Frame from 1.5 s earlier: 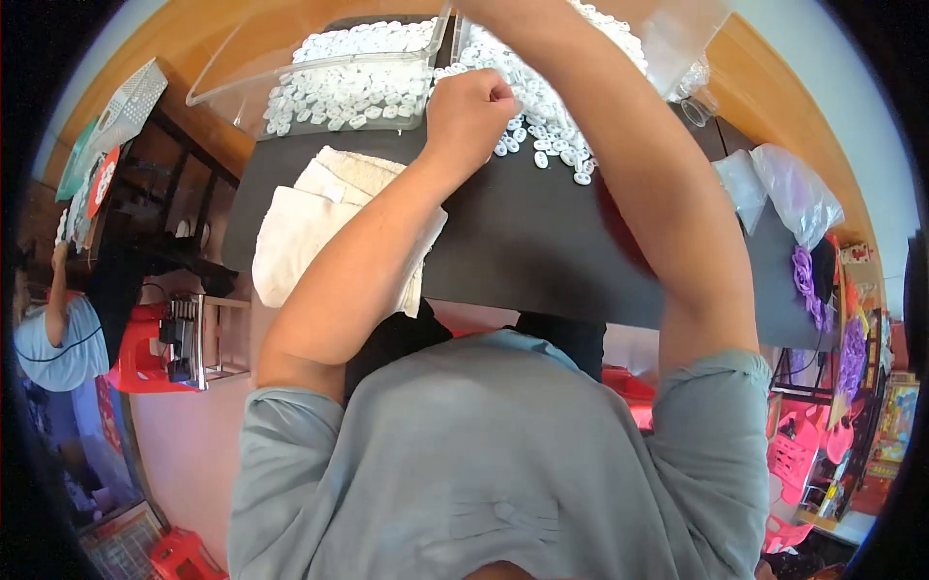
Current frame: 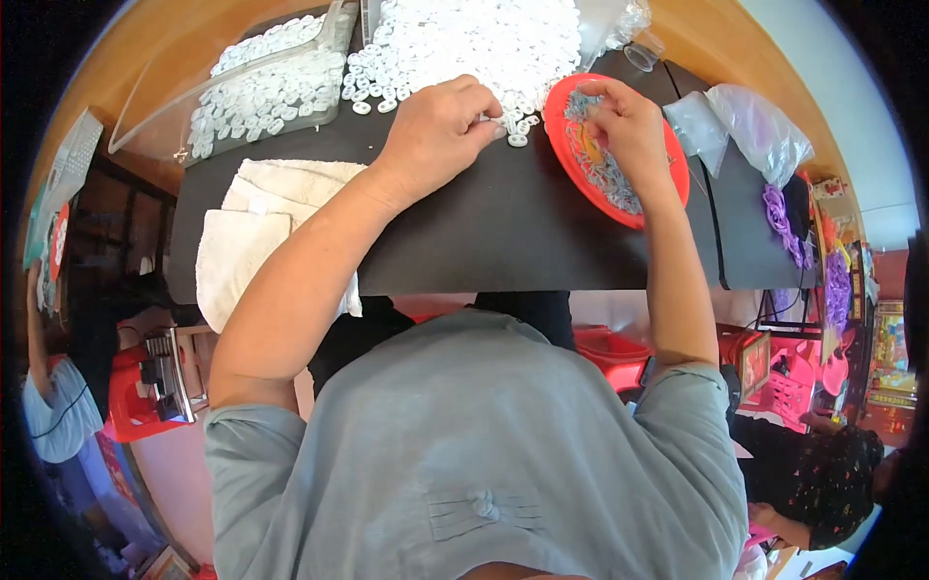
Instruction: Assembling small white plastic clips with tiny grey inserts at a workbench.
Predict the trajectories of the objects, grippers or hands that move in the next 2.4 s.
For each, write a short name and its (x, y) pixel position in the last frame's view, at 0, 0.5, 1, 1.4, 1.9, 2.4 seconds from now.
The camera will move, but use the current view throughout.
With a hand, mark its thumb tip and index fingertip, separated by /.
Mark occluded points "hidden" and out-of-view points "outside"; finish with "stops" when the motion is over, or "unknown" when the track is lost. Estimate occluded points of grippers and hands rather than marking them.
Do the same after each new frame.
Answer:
small white plastic clip: (496, 122) (500, 114) (495, 91) (468, 74) (471, 83) hidden
tiny grey insert: (585, 104) (550, 100) (506, 98) (463, 98) (472, 86) (559, 51)
left hand: (498, 131)/(491, 120) (510, 114)/(508, 100) (490, 99)/(494, 98) (458, 73)/(467, 76) (463, 80)/(473, 93) (454, 122)/(459, 115)
right hand: (593, 109)/(582, 95) (502, 68)/(487, 87) (499, 67)/(475, 84) (472, 93)/(471, 70) (486, 85)/(486, 75) (570, 53)/(558, 54)

